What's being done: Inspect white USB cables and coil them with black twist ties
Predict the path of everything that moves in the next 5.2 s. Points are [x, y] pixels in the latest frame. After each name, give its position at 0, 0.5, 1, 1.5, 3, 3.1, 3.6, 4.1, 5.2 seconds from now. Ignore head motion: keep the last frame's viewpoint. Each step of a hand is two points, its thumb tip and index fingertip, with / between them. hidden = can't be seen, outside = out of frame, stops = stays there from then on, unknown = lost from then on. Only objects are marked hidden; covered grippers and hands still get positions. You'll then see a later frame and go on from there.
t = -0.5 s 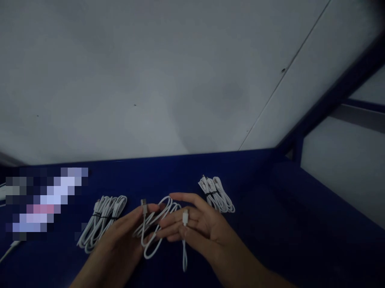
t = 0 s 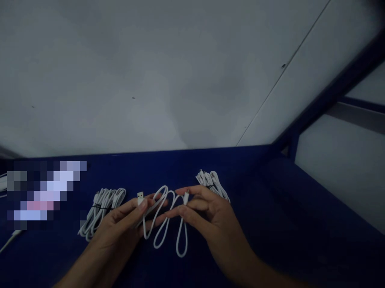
loosely coiled white USB cable: [165, 218] [164, 217] [167, 236] [168, 234] [170, 239] [169, 242] [176, 224] [169, 216] [170, 218]
left hand: [144, 208]/[150, 203] [144, 201]/[160, 204] [167, 228]/[167, 225] [168, 227]/[171, 233] [164, 219]/[172, 204] [167, 221]/[174, 208] [167, 226]/[166, 226] [154, 209]/[160, 216] [141, 201]/[147, 213]
right hand: [176, 203]/[174, 195] [168, 220]/[176, 224] [164, 229]/[172, 233] [170, 210]/[165, 231] [169, 215]/[165, 235] [168, 216]/[162, 236] [180, 199]/[169, 208] [186, 195]/[176, 207] [187, 195]/[183, 208]

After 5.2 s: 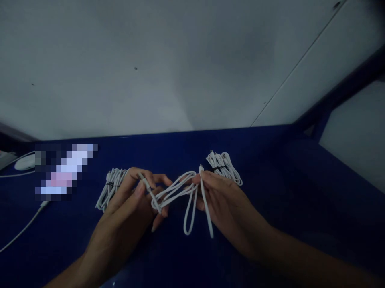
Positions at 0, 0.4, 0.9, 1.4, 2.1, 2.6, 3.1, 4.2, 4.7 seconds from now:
loosely coiled white USB cable: [180, 194] [183, 200] [180, 198] [179, 198] [185, 200] [188, 204] [185, 199] [182, 206] [184, 208]
left hand: [150, 178]/[156, 189] [151, 186]/[156, 206] unknown
right hand: [198, 173]/[193, 185] [200, 173]/[191, 187] [197, 177]/[204, 200] [188, 181]/[186, 200] [189, 179]/[179, 186] [181, 192]/[174, 202] [189, 188]/[192, 205] [179, 194]/[177, 207] [180, 195]/[181, 211]

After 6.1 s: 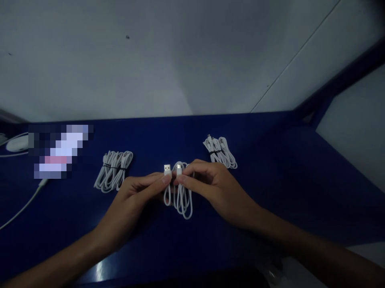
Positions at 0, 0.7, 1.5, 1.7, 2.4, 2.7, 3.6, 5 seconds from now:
left hand: [170, 177]/[182, 186] [169, 175]/[182, 182] [166, 176]/[180, 176] [166, 176]/[180, 175] [166, 174]/[182, 174] [167, 175]/[182, 176] [173, 185]/[172, 188] [176, 180]/[174, 184]
right hand: [174, 177]/[175, 190] [176, 178]/[177, 190] [174, 177]/[172, 189] [175, 178]/[172, 189] [175, 178]/[176, 189] [174, 179]/[177, 186] [173, 186]/[190, 191] [173, 181]/[185, 190]

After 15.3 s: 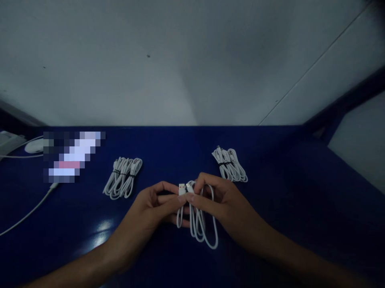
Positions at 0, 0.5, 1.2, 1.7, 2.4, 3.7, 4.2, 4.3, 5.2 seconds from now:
left hand: [191, 194]/[183, 194] [192, 192]/[183, 193] [191, 191]/[184, 196] [191, 189]/[184, 194] [188, 192]/[182, 195] [187, 190]/[183, 193] [186, 190]/[181, 196] [186, 189]/[181, 196] [187, 187]/[183, 192]

